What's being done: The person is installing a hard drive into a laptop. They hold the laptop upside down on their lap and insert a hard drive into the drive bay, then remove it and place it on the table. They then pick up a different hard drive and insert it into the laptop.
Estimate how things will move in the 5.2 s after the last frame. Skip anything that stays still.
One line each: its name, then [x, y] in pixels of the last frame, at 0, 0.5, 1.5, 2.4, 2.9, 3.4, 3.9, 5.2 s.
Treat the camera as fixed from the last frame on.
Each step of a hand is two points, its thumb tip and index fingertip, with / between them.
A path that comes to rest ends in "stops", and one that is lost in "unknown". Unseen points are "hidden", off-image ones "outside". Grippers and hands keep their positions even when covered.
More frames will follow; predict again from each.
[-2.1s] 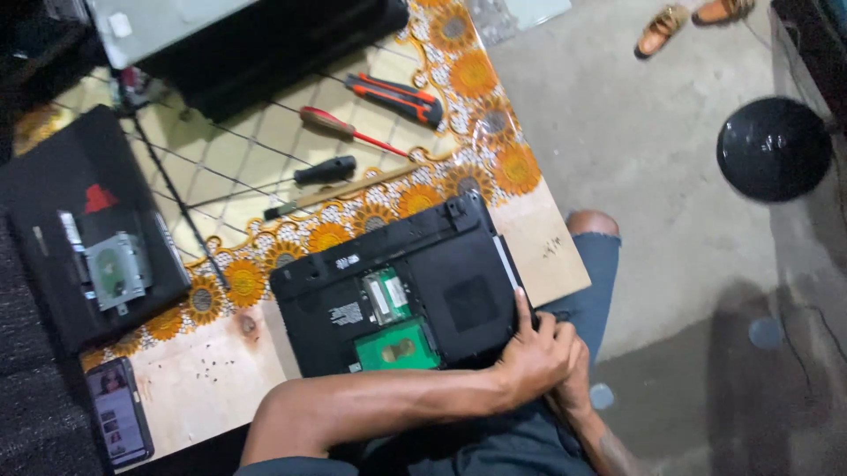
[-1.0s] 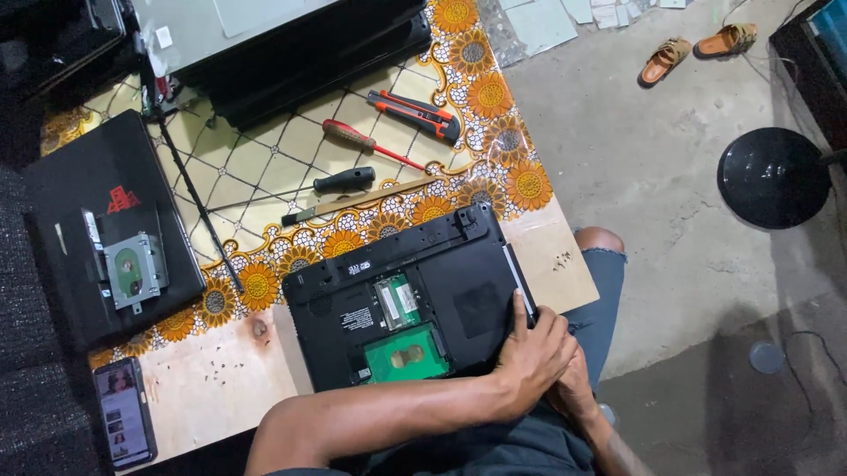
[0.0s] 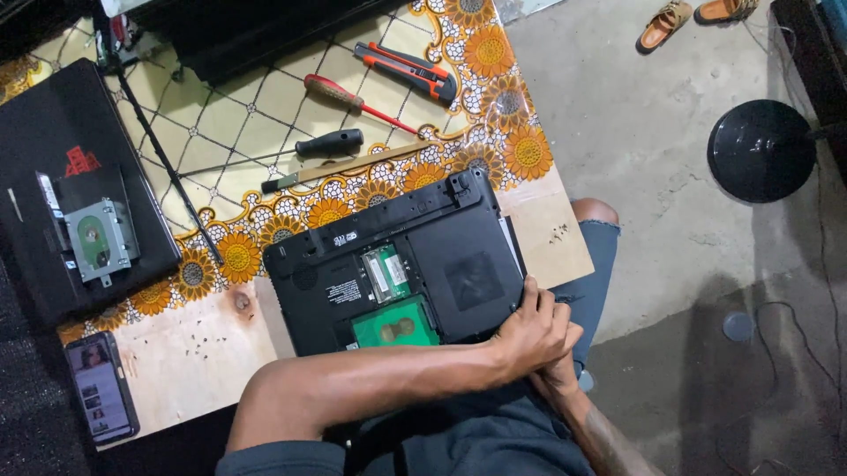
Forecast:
black laptop with open underside bays: [394, 280] [394, 281] [402, 282] [414, 281] [409, 284] stops
left hand: [565, 319]/[554, 323] [516, 334]/[544, 311] [434, 376]/[438, 366] [337, 349]/[285, 335] [320, 365]/[286, 343] [319, 398]/[284, 366] [338, 404]/[296, 363] [388, 382]/[395, 332]
right hand: [528, 318]/[532, 295] [529, 331]/[536, 304] [539, 331]/[540, 299] [439, 198]/[477, 179] [437, 198]/[464, 170] [400, 380]/[401, 363] [400, 383]/[419, 367] [401, 369]/[394, 356]

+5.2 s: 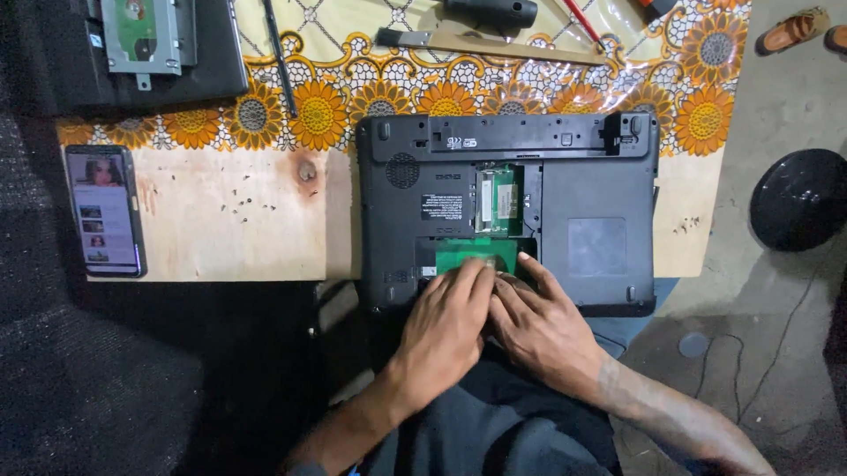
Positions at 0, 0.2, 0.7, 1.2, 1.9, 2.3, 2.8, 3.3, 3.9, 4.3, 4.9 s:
black laptop with open underside bays: [507, 214] [502, 213] [493, 210] [494, 209] [494, 206] stops
left hand: [464, 314]/[495, 266] [471, 305]/[503, 275] [486, 306]/[493, 299] [487, 304]/[494, 298] [489, 305]/[494, 298] stops
right hand: [495, 309]/[487, 291] [499, 304]/[495, 300] [685, 216]/[701, 196] [632, 227]/[642, 198] [646, 276]/[656, 197] [634, 268]/[657, 203] [634, 263]/[650, 194] [631, 270]/[636, 212] [628, 265]/[635, 243] [648, 265]/[654, 238] [639, 259]/[646, 234]

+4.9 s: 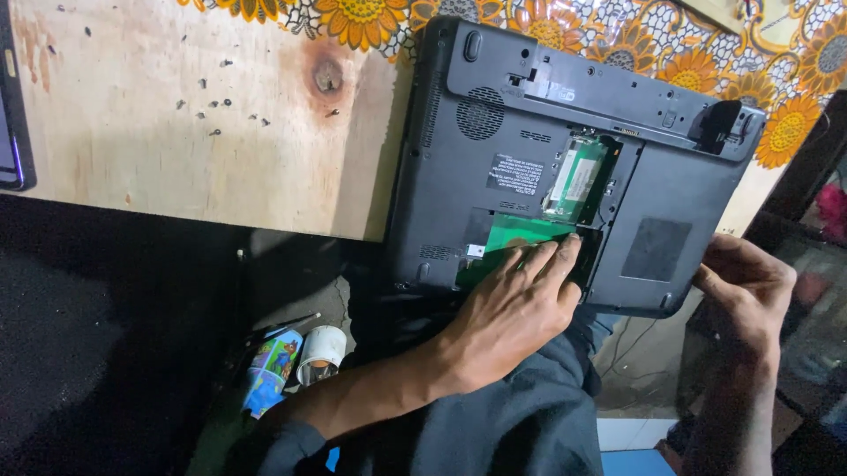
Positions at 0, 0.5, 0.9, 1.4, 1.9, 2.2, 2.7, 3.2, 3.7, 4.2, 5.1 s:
black laptop with open underside bays: [574, 176] [573, 178] [565, 182] [562, 180] [561, 180] [564, 187] [562, 182] [557, 180] [563, 181] [559, 181] [566, 180]
silver optical drive with yellow label: hidden [705, 269] [655, 335] [632, 359] [655, 388] [680, 408] [764, 414] [744, 366] [747, 439] outside [774, 270]
left hand: [545, 292]/[554, 293] [540, 299]/[555, 294] [538, 300]/[558, 297] [527, 298]/[558, 302] [528, 296]/[561, 301] [531, 296]/[560, 305] [528, 287]/[558, 298] [536, 288]/[556, 292] [528, 285]/[549, 298] [508, 291]/[550, 296] [531, 289]/[558, 305]
right hand: [687, 265]/[696, 239] [691, 288]/[697, 258] [698, 329]/[700, 296] [675, 348]/[667, 324] [702, 393]/[694, 372] [742, 426]/[727, 412] [804, 444]/[815, 420] [773, 369]/[829, 312] [810, 420]/[803, 435] outside [825, 294]/[796, 268]

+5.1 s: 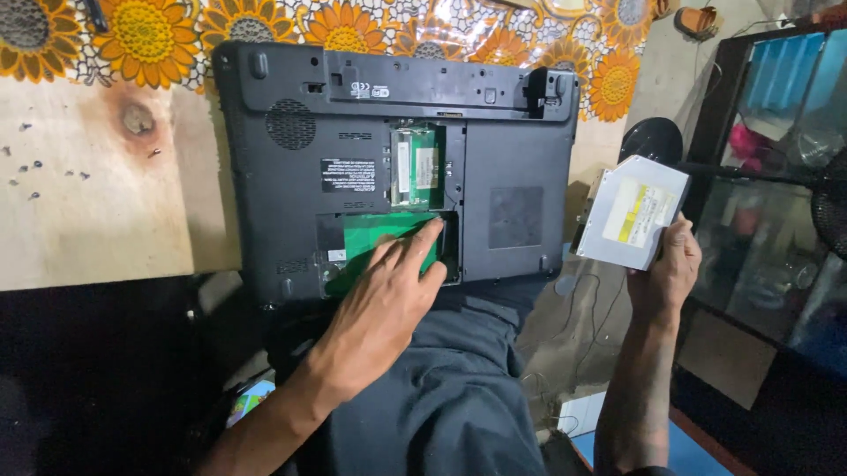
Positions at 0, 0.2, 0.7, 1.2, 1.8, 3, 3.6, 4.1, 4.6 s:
silver optical drive with yellow label: [634, 214] [612, 213] [587, 211] [573, 197] [577, 187] [575, 183] [577, 182] [577, 187] [574, 192]
left hand: [400, 283]/[424, 292] [402, 283]/[427, 291] [406, 285]/[428, 291] [418, 278]/[427, 282] [422, 274]/[423, 282] [419, 273]/[432, 253] [414, 275]/[420, 275] [415, 283]/[423, 278] [417, 282]/[426, 275]
right hand: [675, 227]/[653, 208] [655, 221]/[631, 199] [610, 221]/[587, 191] [569, 230]/[557, 200] [566, 223]/[568, 216] [564, 219]/[567, 210] [568, 223]/[569, 211] [564, 227]/[574, 213] [564, 232]/[565, 213]

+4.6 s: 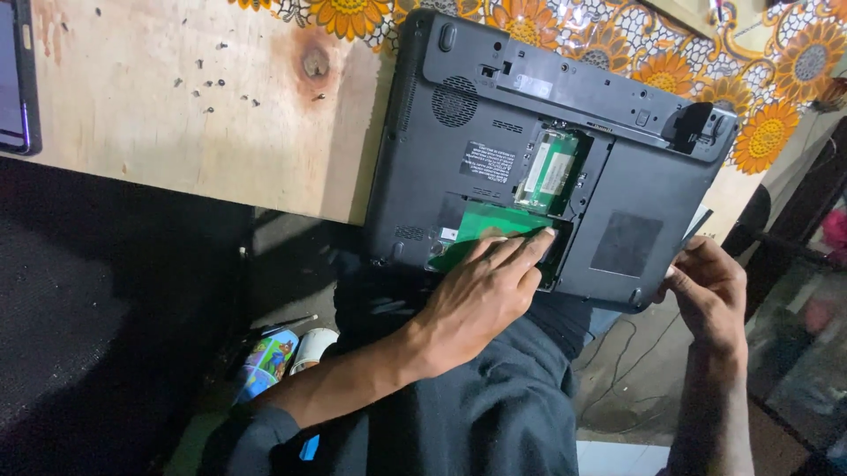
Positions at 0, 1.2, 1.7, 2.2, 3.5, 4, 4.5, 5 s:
left hand: [514, 280]/[527, 275] [516, 277]/[528, 273] [525, 280]/[530, 282] [553, 280]/[561, 228] [554, 309]/[567, 256] [542, 322]/[559, 290] [524, 335]/[545, 322] [527, 328]/[549, 328]
right hand: [669, 272]/[675, 253] [664, 273]/[683, 241] [670, 270]/[677, 234] [671, 266]/[699, 218] [647, 302]/[709, 219] [700, 252]/[710, 210] [682, 236]/[683, 226] [684, 239]/[686, 219]

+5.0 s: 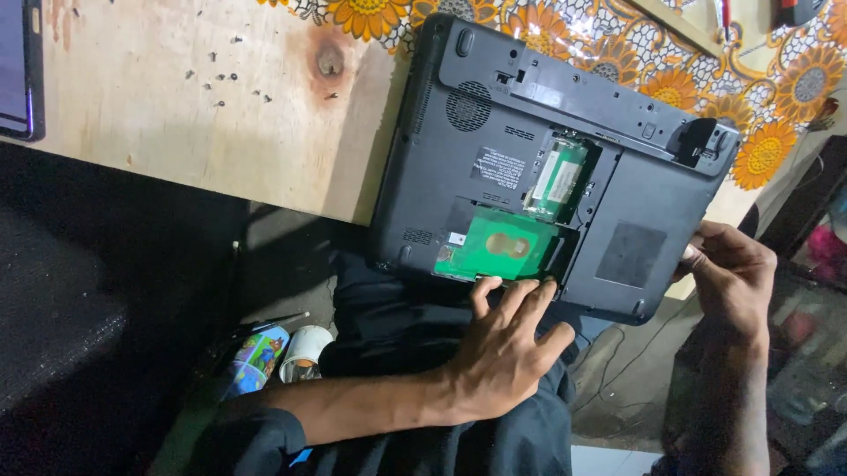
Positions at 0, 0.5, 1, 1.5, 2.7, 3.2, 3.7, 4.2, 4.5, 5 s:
black laptop with open underside bays: [549, 176] [551, 174] [550, 175] [550, 184] [585, 199] [585, 199] [585, 199] [562, 197] [556, 194] [537, 181]
silver optical drive with yellow label: [695, 239] [697, 236] [696, 238] [701, 262] outside outside outside stops
left hand: [530, 333]/[552, 334] [541, 330]/[550, 337] [533, 301]/[554, 305] [549, 297]/[581, 296] [573, 380]/[587, 357] unknown
right hand: [684, 251]/[685, 231] [686, 247]/[694, 231] [681, 248]/[683, 231] [739, 260]/[741, 243] outside outside [703, 70]/outside [728, 141]/[755, 113] [706, 142]/[731, 117] [713, 266]/[718, 250]

